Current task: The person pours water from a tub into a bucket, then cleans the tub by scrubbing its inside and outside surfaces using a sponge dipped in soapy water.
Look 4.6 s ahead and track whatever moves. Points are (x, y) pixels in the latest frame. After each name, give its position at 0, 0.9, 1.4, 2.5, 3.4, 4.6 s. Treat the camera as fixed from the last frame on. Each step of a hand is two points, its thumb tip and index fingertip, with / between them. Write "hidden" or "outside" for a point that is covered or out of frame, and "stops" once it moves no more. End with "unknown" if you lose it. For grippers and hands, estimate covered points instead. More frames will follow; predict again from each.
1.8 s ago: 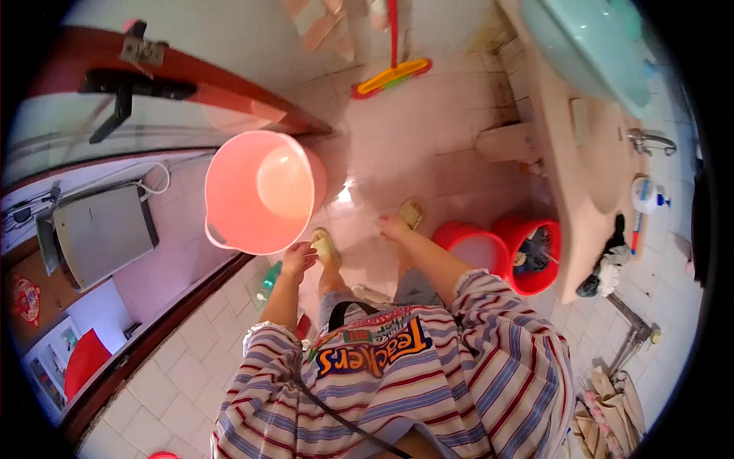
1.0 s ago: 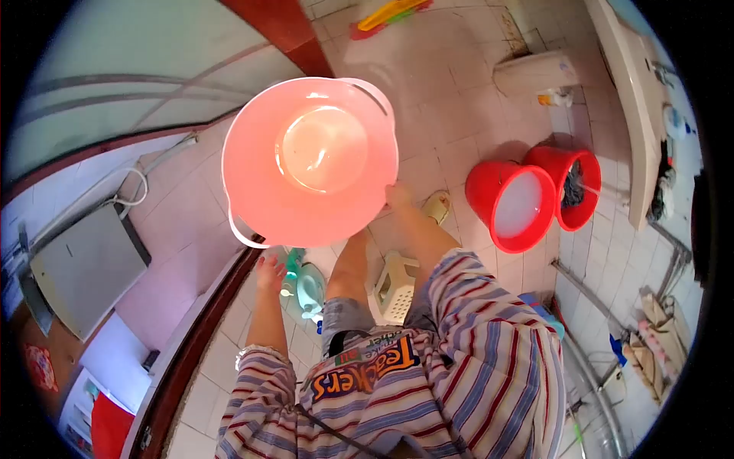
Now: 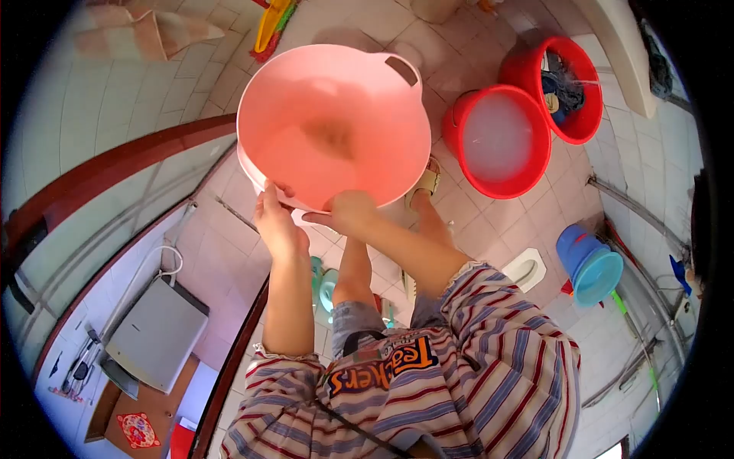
pink plastic tub with handles: (334, 129) (357, 126) (333, 127) (331, 117) (349, 92) (339, 92)
red bucket of soapy water: (498, 141) (498, 141) (498, 141) (498, 141) (498, 141) (474, 148)
wood-framed frosted glass door: (109, 235) (109, 235) (109, 235) (118, 244) (111, 206) (111, 190)
left hand: (268, 182)/(281, 186) (340, 99)/(337, 109) (263, 197)/(276, 198) (158, 212)/(156, 210) (165, 154)/(171, 150) (435, 164)/(425, 167)
right hand: (307, 221)/(332, 216) (329, 167)/(339, 169) (394, 85)/(404, 104) (365, 107)/(378, 104) (350, 197)/(347, 184) (461, 197)/(463, 195)

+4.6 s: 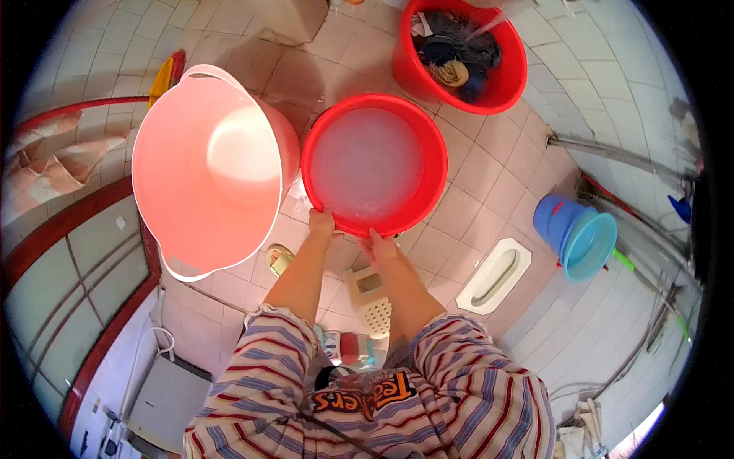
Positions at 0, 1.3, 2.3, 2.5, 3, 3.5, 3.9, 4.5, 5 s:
red bucket of soapy water: (374, 165) (375, 215) (311, 254) (306, 249) (294, 249) (288, 245) (315, 242) (379, 209) (423, 178)
left hand: (329, 202)/(325, 207) (321, 244)/(315, 236) (258, 266)/(251, 264) (262, 252)/(255, 252) (270, 244)/(269, 248) (271, 246)/(270, 250) (281, 253)/(278, 255) (312, 241)/(307, 233) (361, 201)/(355, 192)
right hand: (374, 225)/(378, 221) (436, 223)/(435, 214) (399, 293)/(404, 272) (378, 294)/(382, 274) (325, 311)/(324, 290) (297, 308)/(301, 287) (359, 303)/(364, 274) (457, 224)/(450, 210) (479, 201)/(476, 189)

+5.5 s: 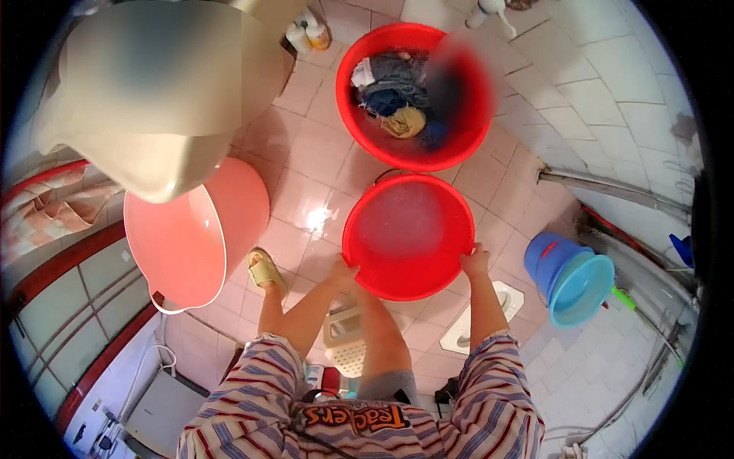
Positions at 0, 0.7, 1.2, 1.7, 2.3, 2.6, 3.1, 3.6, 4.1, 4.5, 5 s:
pink plastic tub with handles: (195, 235) (195, 235) (191, 224) (196, 222) (191, 223) (187, 227) (184, 229) (179, 233) stops
white scrub brush with red bristles: (139, 5) (139, 5) (139, 5) outside hidden (119, 229) (243, 241) (218, 204) (228, 184) (243, 249) (207, 237)
left hand: (359, 266)/(349, 257) (267, 301)/(267, 303) (170, 290)/(178, 301) (165, 285)/(173, 290) (163, 287)/(166, 290) (162, 286)/(156, 279) (166, 287)/(162, 284) (161, 287)/(159, 288) (157, 287)/(157, 288) stops
right hand: (465, 255)/(467, 244) (482, 23)/(473, 30) (122, 328)/(117, 299) outside outside (123, 243)/(117, 211) (244, 246)/(237, 241) (216, 205)/(213, 202) (216, 180)/(214, 183) (216, 248)/(219, 254) (192, 226)/(194, 231)

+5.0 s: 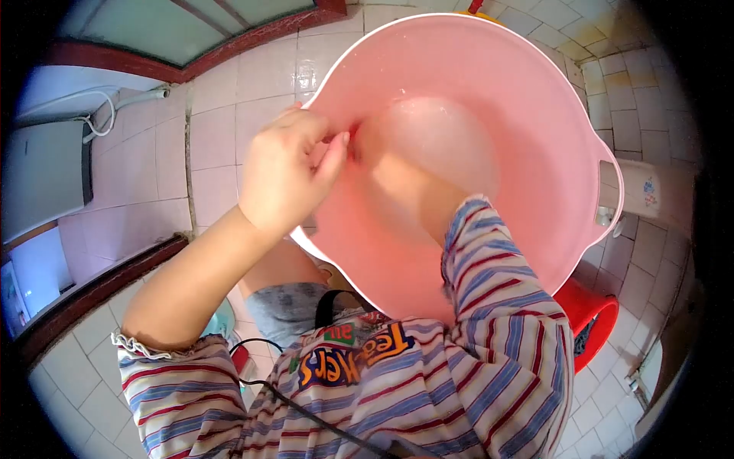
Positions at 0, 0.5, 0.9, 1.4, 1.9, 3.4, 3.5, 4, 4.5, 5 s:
pink plastic tub with handles: (447, 170) (456, 165) (453, 177) (453, 172) (435, 180) (450, 160) (453, 166) (447, 174) (448, 184) (449, 187)
white scrub brush with red bristles: (358, 142) (356, 126) (429, 232) (362, 118) hidden (373, 93) (347, 156) (427, 222) (455, 78) (370, 231)
left hand: (341, 137)/(332, 138) (340, 139)/(332, 138) (332, 144)/(326, 143) (330, 139)/(324, 139) (329, 150)/(323, 147) (343, 145)/(330, 145) (336, 137)/(322, 140) stops
right hand: (374, 114)/(363, 117) (362, 129)/(368, 111) (435, 236)/(428, 225) (382, 132)/(365, 132) (473, 180)/(465, 169) (423, 113)/(419, 98) (354, 175)/(355, 165) (426, 225)/(421, 219) (471, 86)/(447, 76) (370, 221)/(370, 217)

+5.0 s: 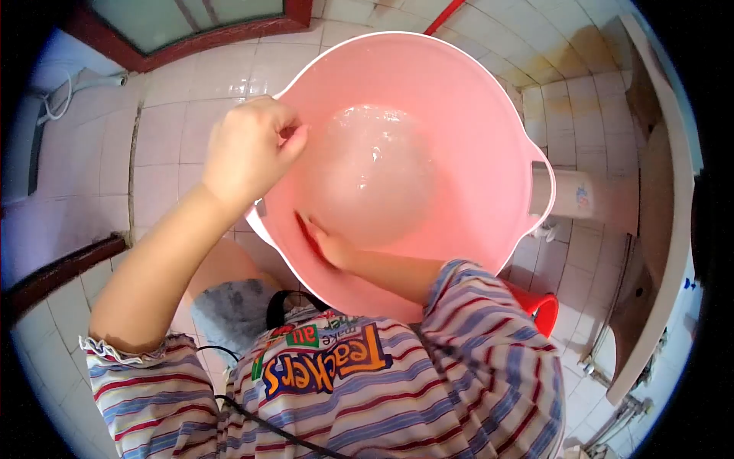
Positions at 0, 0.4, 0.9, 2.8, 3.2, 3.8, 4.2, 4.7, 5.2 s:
pink plastic tub with handles: (396, 174) (396, 177) (405, 182) (412, 182) (403, 193) (391, 188) (389, 208) (391, 197) (387, 200)
white scrub brush with red bristles: (310, 232) (419, 80) (400, 256) (381, 43) (327, 249) (305, 211) (325, 261) (296, 257) (461, 231)
left hand: (297, 130)/(286, 132) (298, 128)/(288, 129) (300, 127)/(290, 129) (280, 115)/(302, 80) (284, 101)/(295, 85) (268, 96)/(274, 88) (286, 100)/(288, 89) (276, 97)/(274, 78) (265, 91)/(262, 74)
right hand: (310, 221)/(309, 220) (446, 97)/(426, 81) (393, 257)/(400, 243) (365, 42)/(358, 44) (315, 227)/(315, 212) (281, 180)/(289, 169) (320, 249)/(313, 234) (302, 253)/(293, 230) (448, 227)/(456, 220)

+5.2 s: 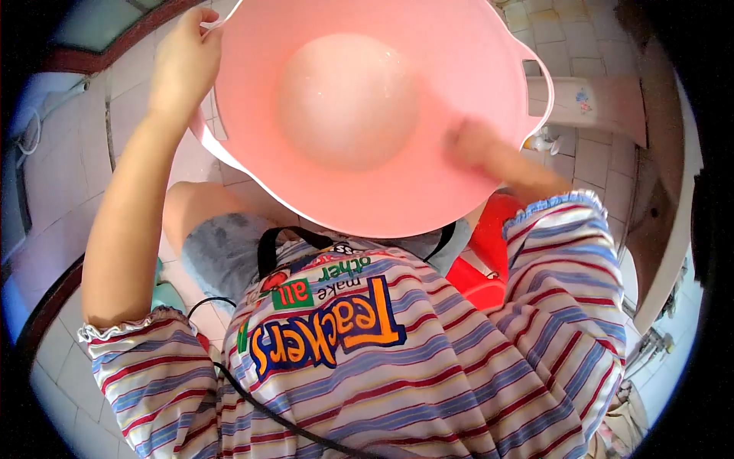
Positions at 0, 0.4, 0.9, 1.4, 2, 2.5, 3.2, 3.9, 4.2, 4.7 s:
pink plastic tub with handles: (367, 109) (373, 107) (371, 110) (377, 97) (365, 78) (360, 77) (361, 80) (368, 83) (377, 82) (379, 81)
white scrub brush with red bristles: (459, 142) (493, 102) (468, 158) (426, 165) (339, 169) outside (495, 42) (514, 103) (495, 27) (512, 162)
left hand: (212, 29)/(208, 15) (216, 25)/(212, 12) (218, 32)/(219, 19) (224, 28)/(226, 16) (216, 33)/(222, 22) (220, 33)/(233, 24) (217, 38)/(232, 29) (219, 35)/(234, 28) (222, 31)/(238, 24) (224, 34)/(241, 18)
right hand: (444, 139)/(452, 132) (493, 117)/(500, 94) (459, 175)/(466, 153) (423, 180)/(426, 165) (323, 167)/(327, 162) (441, 11)/outside (514, 52)/(498, 42) (530, 114)/(517, 101) (518, 41)/(499, 28) (505, 184)/(510, 159)

